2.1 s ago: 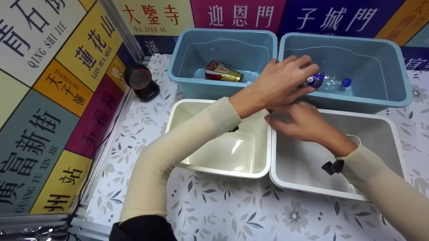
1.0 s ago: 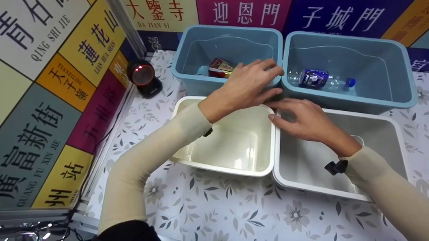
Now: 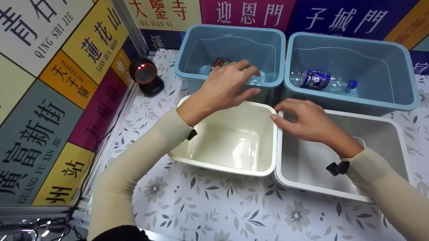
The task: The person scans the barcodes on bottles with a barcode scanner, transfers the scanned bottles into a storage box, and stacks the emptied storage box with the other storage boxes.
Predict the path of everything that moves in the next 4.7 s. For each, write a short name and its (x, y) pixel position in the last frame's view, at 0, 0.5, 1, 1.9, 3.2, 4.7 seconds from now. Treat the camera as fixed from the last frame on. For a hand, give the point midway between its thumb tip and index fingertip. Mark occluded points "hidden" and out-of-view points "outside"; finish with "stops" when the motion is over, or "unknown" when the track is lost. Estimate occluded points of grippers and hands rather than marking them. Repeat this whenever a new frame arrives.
cream plastic storage box: (225, 137) (225, 137) (225, 137) (225, 137) (216, 135) (215, 135)
left hand: (263, 81) (244, 78) (228, 82) (206, 98) (183, 101) (181, 101)
right hand: (276, 112) (276, 113) (276, 113) (276, 113) (276, 113) (261, 108)

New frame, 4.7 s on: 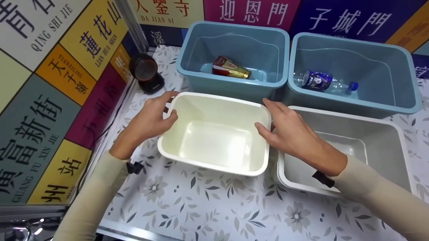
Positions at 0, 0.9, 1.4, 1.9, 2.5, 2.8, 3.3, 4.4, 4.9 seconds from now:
cream plastic storage box: (217, 135) (218, 133) (222, 130) (227, 126) (241, 120) (258, 119) (297, 124) (375, 135) (391, 144)
left hand: (183, 100) (183, 98) (183, 95) (182, 91) (185, 76) (196, 72) (229, 72) (308, 85) (320, 91)
right hand: (264, 109) (268, 109) (274, 103) (281, 96) (302, 87) (322, 84) (361, 88) outside unknown

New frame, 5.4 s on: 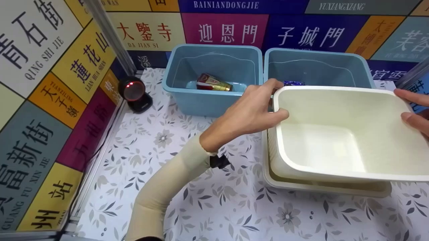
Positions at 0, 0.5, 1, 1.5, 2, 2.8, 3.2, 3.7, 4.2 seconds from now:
cream plastic storage box: (349, 135) (345, 137) (339, 140) (335, 143) (333, 146) (330, 148) stops
left hand: (286, 97) (284, 100) (282, 106) (281, 110) (280, 114) stops

